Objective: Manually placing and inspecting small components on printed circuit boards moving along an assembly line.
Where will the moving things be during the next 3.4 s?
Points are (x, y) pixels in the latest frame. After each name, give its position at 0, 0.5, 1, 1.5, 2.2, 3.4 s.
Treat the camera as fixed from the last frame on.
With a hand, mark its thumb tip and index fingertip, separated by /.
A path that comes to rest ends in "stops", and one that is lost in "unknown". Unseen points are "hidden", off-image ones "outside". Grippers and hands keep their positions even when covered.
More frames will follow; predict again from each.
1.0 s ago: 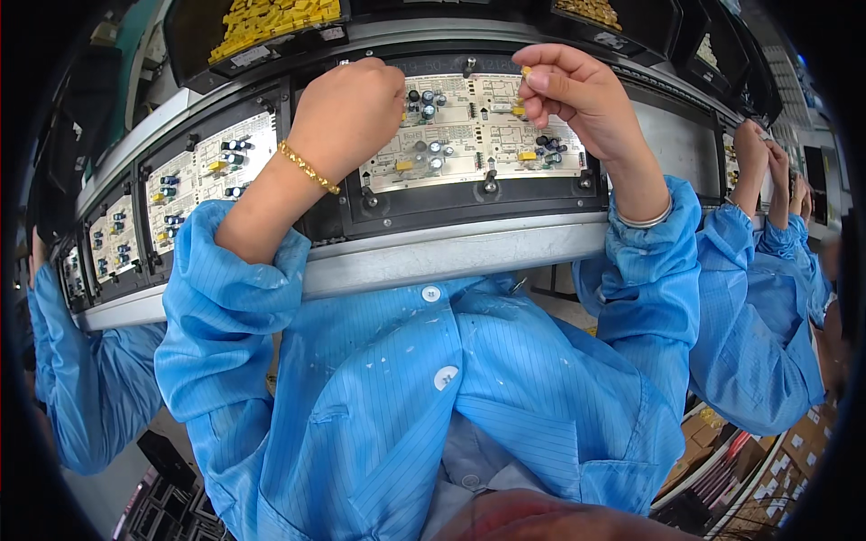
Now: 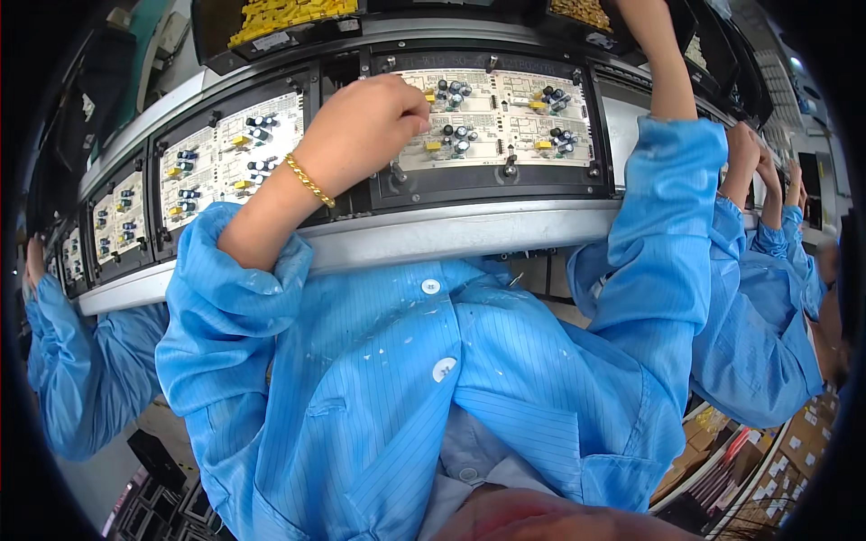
black carrier tray with white circuit boards: (492, 122) (492, 122) (492, 122) (492, 122) (511, 108) (502, 111)
left hand: (421, 125)/(416, 118) (424, 132)/(409, 130) (430, 132)/(416, 132) (423, 148)/(423, 142) (377, 189)/(404, 176) (360, 187)/(384, 181)
right hand: outside outside outside outside (582, 130)/(579, 120) (602, 56)/(599, 47)

